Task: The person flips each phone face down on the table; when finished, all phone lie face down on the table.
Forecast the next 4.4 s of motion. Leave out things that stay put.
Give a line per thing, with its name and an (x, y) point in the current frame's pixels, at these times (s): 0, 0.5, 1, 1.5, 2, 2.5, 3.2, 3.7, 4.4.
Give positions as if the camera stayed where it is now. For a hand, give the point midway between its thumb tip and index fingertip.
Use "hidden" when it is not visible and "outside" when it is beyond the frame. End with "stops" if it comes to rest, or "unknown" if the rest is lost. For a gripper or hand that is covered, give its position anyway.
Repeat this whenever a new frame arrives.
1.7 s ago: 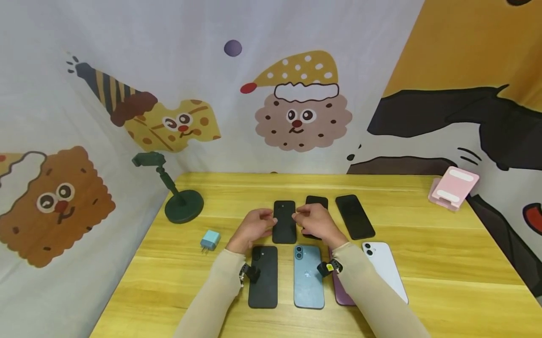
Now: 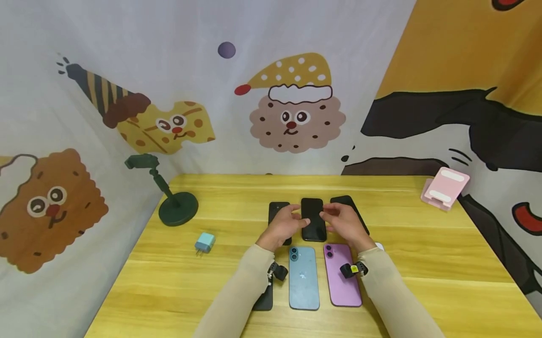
left hand: (306, 213) (305, 211) (315, 210) (323, 216) (312, 212) (307, 210) (308, 215) (307, 213) (313, 209)

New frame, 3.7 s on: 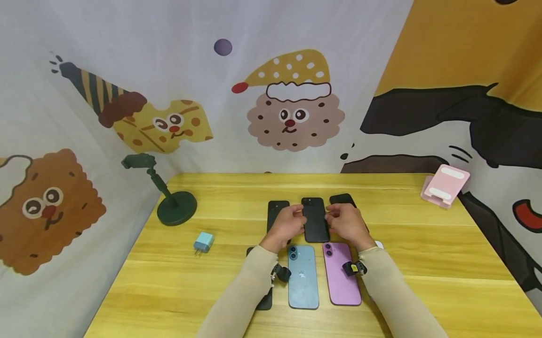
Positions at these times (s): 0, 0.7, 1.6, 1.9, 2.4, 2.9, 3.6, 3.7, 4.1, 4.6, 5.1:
left hand: (306, 212) (312, 208) (341, 215) (345, 217) (342, 213) (340, 212) (355, 218) (357, 220) (351, 217) (345, 213) (344, 214)
right hand: (328, 214) (332, 207) (355, 202) (357, 204) (355, 207) (350, 207) (352, 206) (353, 208) (358, 206) (356, 199) (361, 205)

